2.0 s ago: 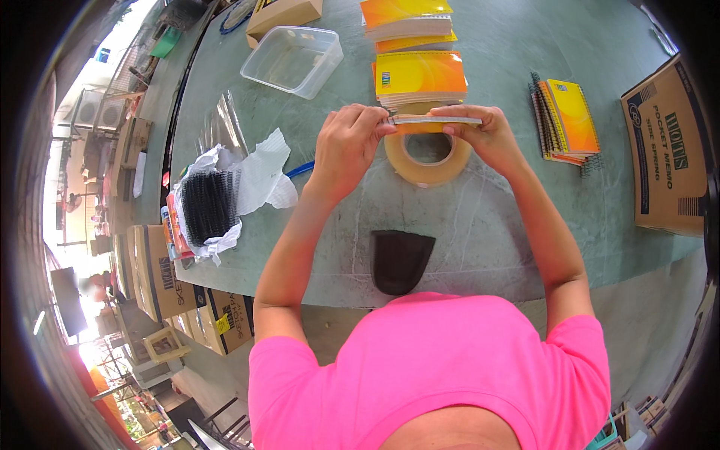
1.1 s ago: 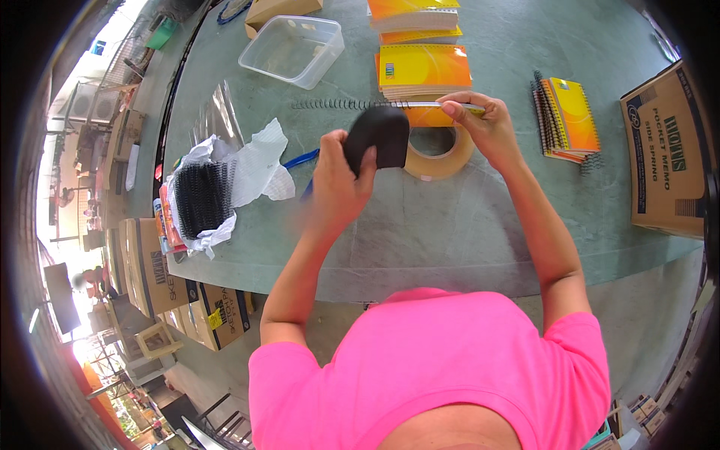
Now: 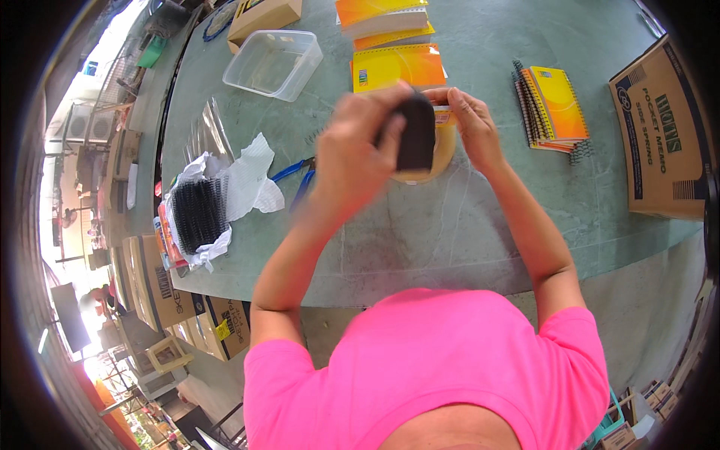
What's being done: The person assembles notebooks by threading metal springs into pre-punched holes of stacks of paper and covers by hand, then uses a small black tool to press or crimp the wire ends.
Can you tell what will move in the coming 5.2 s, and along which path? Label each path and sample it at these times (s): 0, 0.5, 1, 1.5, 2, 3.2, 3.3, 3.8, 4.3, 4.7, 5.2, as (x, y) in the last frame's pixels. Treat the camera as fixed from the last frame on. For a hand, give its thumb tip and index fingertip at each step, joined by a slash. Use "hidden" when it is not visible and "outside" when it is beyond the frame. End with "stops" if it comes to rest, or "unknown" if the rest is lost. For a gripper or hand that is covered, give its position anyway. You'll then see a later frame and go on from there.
black rounded rubber tool: (409, 132) (447, 222) (439, 218) stops
yellow-orange pocket notebook: (441, 112) (401, 119) (430, 113) (384, 119) (424, 127) (556, 93) (554, 95) (554, 95) (563, 109) stops
yellow-orange pocket notebook: (397, 67) (397, 67) (397, 67) (397, 67) (397, 67) (397, 67) (397, 67) (402, 64) (494, 89) (419, 119) (394, 107)
black spiral binding spring: (359, 115) (378, 116) (410, 114) (382, 110) (419, 121) hidden hidden hidden hidden hidden hidden
left hand: (396, 128)/(404, 101) (447, 191)/(446, 170) (425, 119)/(417, 98) (453, 125)/(454, 112) (390, 133)/(399, 109) (392, 87)/(390, 74) (398, 88)/(397, 73) (387, 85)/(391, 80) (443, 97)/(447, 82) (390, 141)/(396, 129) (233, 203)/(228, 207)
right hand: (454, 89)/(420, 96) (436, 107)/(416, 97) (437, 125)/(431, 114) (442, 124)/(437, 107) (448, 134)/(442, 114) (555, 101)/(559, 102) (553, 102)/(557, 102) (542, 104)/(551, 106) (514, 93)/(512, 71) (437, 102)/(428, 96) (427, 101)/(416, 92)

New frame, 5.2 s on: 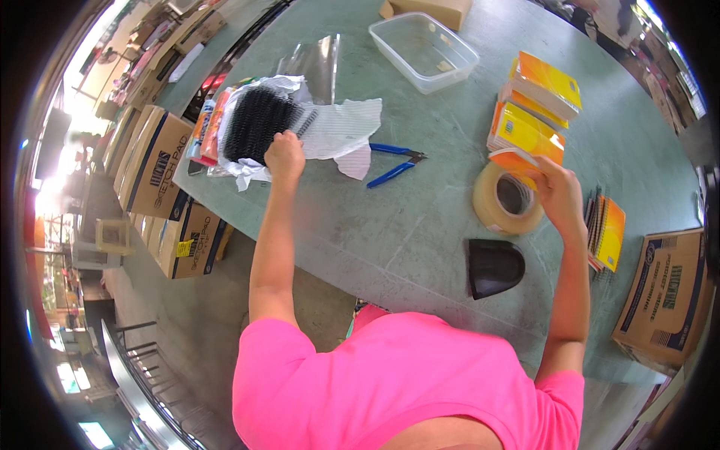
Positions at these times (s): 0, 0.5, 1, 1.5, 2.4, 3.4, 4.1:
black rounded rubber tool: (495, 267) (495, 267) (495, 267) (495, 267) (499, 278) (504, 173) (517, 158)
yellow-orange pocket notebook: (518, 163) (515, 157) (518, 159) (524, 168) (534, 173) (530, 172) (541, 184)
black spiral binding spring: (304, 124) (367, 130) (467, 150) (474, 146) (463, 144) (508, 148) (523, 168)
left hand: (292, 143)/(284, 145) (341, 107)/(341, 101) (482, 153)/(476, 143) (479, 150)/(477, 136) (491, 271)/(505, 242) (492, 158)/(505, 144) (510, 164)/(523, 150)
right hand: (535, 173)/(531, 161) (511, 157)/(512, 148) (511, 157)/(502, 145) (512, 167)/(503, 155) (534, 169)/(534, 159) (532, 168)/(532, 164) (533, 183)/(534, 172)

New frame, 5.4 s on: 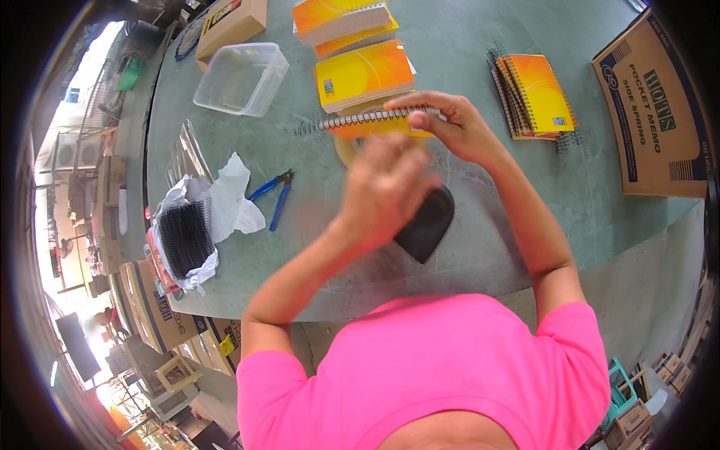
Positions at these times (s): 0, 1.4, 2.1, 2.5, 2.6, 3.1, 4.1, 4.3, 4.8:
yellow-orange pocket notebook: (380, 124) (392, 124) (411, 129) (515, 90) (548, 65) (544, 97) (544, 89) stops
black spiral binding spring: (362, 118) (352, 117) (388, 119) (500, 58) (541, 49) (562, 96) hidden hidden hidden
left hand: (425, 174)/(425, 152) (437, 126)/(441, 111) (432, 130)/(436, 87) (462, 67)/(455, 46) (517, 72)/(520, 51) (510, 93)/(504, 78) (368, 97)/(366, 75) (362, 103)/(363, 81) (355, 103)/(359, 72)
right hand: (410, 124)/(393, 107) (433, 127)/(427, 117) (444, 122)/(433, 107) (551, 85)/(542, 71) (577, 73)/(566, 64) (563, 95)/(558, 80) (548, 73)/(552, 48) (467, 83)/(459, 55) (385, 95)/(365, 74)

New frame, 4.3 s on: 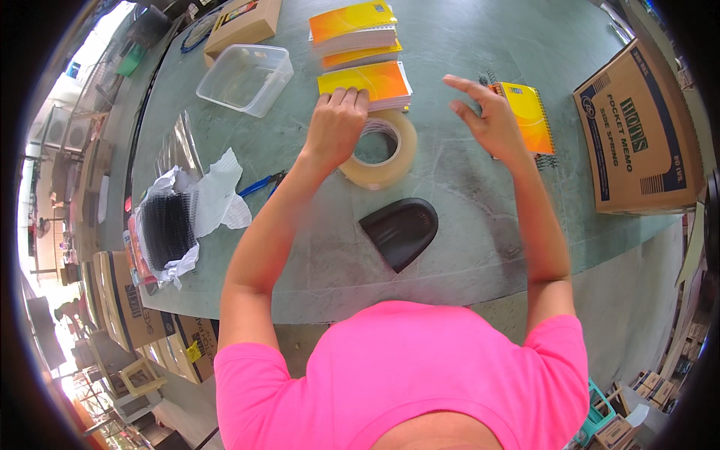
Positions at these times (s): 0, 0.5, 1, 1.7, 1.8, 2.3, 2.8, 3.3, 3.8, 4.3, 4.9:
yellow-orange pocket notebook: (364, 83) (357, 77) (355, 82) (357, 83) (358, 82) (357, 82) (355, 87) (363, 94) (377, 123) (349, 126) (346, 119)
left hand: (356, 116)/(359, 96) (350, 115)/(356, 87) (347, 116)/(354, 89) (342, 109)/(351, 91) (341, 110)/(351, 91) (343, 114)/(351, 94) (343, 109)/(349, 85) (341, 117)/(335, 95) (371, 146)/(363, 126) (372, 146)/(365, 128) (194, 194)/(190, 200)
right hand: (455, 104)/(450, 79) (378, 111)/(362, 90) (379, 110)/(363, 93) (385, 104)/(368, 91) (386, 105)/(369, 92) (385, 110)/(370, 94) (384, 98)/(369, 92) (397, 106)/(404, 80) (388, 133)/(391, 110) (362, 126)/(361, 95) (368, 114)/(370, 106)

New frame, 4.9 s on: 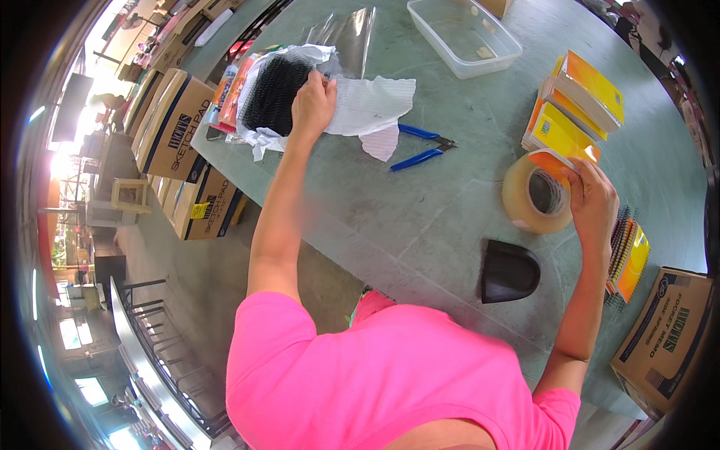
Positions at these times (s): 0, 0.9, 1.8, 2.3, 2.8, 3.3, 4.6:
black rounded rubber tool: (510, 271) (510, 271) (510, 271) (510, 271) (510, 271) (538, 245) (534, 202)
yellow-orange pocket notebook: (554, 164) (548, 167) (540, 167) (546, 168) (547, 170) (560, 179) (551, 189)
black spiral binding spring: (316, 79) (513, 158) (497, 144) (493, 170) (492, 157) (491, 144) (471, 130)
left hand: (333, 87)/(323, 88) (521, 159)/(520, 167) (527, 144)/(514, 147) (529, 141)/(516, 150) (522, 156)/(521, 139) (521, 229)/(546, 207) (525, 169)/(545, 156)
right hand: (560, 170)/(563, 165) (547, 162)/(543, 152) (548, 171)/(537, 153) (549, 179)/(540, 154) (545, 160)/(547, 147) (568, 181)/(568, 173) (569, 192)/(565, 187)

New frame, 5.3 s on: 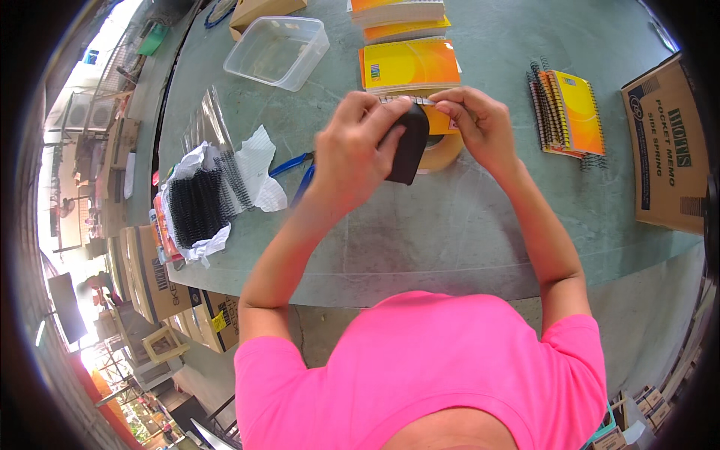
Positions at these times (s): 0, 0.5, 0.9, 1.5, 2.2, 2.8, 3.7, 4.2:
black rounded rubber tool: (407, 143) (425, 141) (408, 93) (437, 207) stops
yellow-orange pocket notebook: (436, 114) (454, 115) (455, 118) (425, 113) (405, 112) (600, 70) (575, 109) (581, 112)
black spiral binding spring: (388, 100) (394, 98) (402, 100) (413, 103) (396, 104) (592, 65) (597, 112) (565, 114)
left hand: (383, 117)/(386, 91) (408, 120)/(417, 94) (419, 96)/(419, 68) (449, 174)/(457, 152) (472, 124)/(477, 114) (441, 110)/(442, 87) (413, 82)/(412, 65) (409, 80)/(410, 62)
right hand: (441, 106)/(436, 102) (448, 125)/(440, 104) (451, 127)/(439, 109) (450, 125)/(443, 104) (462, 127)/(458, 125) (601, 118)/(605, 90) (561, 126)/(571, 106) (449, 85)/(443, 54)

